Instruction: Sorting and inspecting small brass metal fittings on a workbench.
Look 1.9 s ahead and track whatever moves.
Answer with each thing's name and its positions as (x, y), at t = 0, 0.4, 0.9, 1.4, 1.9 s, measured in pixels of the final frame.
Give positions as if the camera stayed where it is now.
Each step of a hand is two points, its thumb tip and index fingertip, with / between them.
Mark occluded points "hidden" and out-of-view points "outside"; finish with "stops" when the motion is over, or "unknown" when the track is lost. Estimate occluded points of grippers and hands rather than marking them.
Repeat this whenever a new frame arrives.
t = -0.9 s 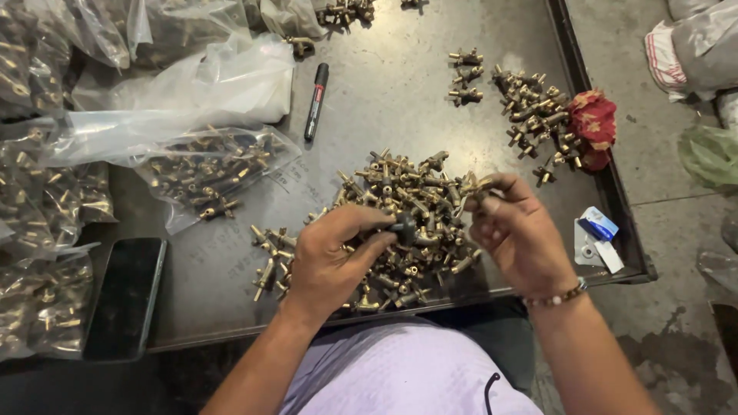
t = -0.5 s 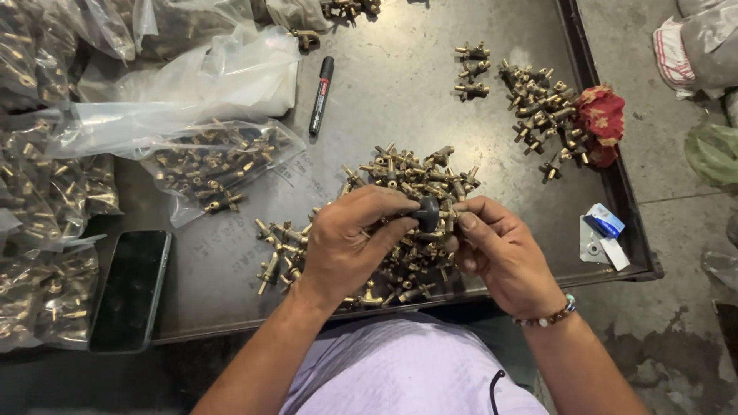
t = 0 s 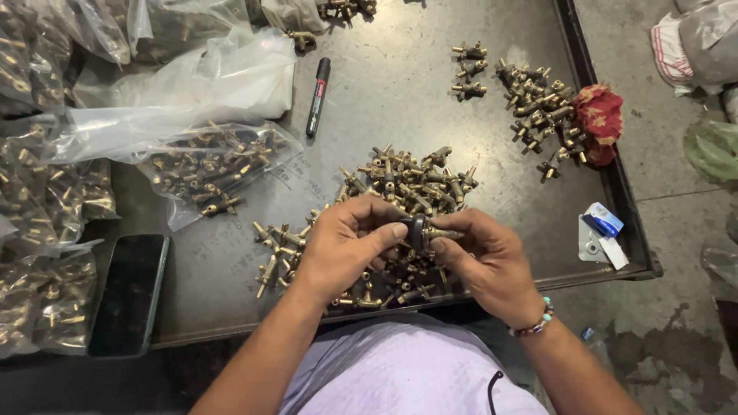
black plastic knob: (416, 233) (426, 234) (380, 211) (384, 215) (417, 227)
brass valve fitting: (442, 235) (449, 239) (470, 258) (470, 258) hidden
brass valve fitting: (467, 90) (467, 90) (467, 90) (491, 86) (448, 232)
left hand: (402, 230)/(403, 221) (408, 244)/(412, 227) (370, 222)/(367, 205) (370, 228)/(368, 210) (401, 238)/(402, 219)
right hand: (440, 245)/(436, 227) (450, 231)/(442, 246) (463, 135)/(482, 99) (481, 100)/(489, 90) (468, 227)/(455, 220)

